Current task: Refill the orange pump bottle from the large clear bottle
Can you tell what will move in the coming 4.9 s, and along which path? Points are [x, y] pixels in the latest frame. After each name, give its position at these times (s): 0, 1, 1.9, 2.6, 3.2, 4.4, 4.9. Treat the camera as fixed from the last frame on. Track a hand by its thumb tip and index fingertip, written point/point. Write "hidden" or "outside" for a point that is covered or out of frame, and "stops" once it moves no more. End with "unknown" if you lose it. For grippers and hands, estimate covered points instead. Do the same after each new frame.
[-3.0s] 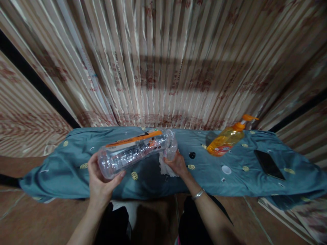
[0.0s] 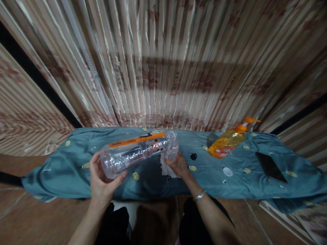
left hand: [128, 170]/[103, 153] [129, 169]/[102, 152] [128, 168]/[103, 150] [128, 167]/[104, 148] [127, 168]/[103, 150] [127, 168]/[104, 149] [128, 168]/[106, 147]

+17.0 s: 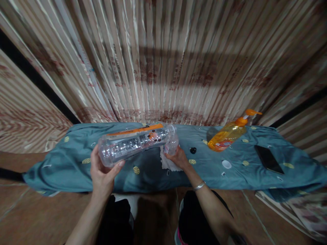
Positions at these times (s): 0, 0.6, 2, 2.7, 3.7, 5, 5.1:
left hand: [124, 157]/[105, 141] [125, 157]/[105, 142] [123, 157]/[105, 141] [124, 160]/[103, 143] [127, 163]/[106, 152] [130, 167]/[104, 158] [130, 167]/[104, 160]

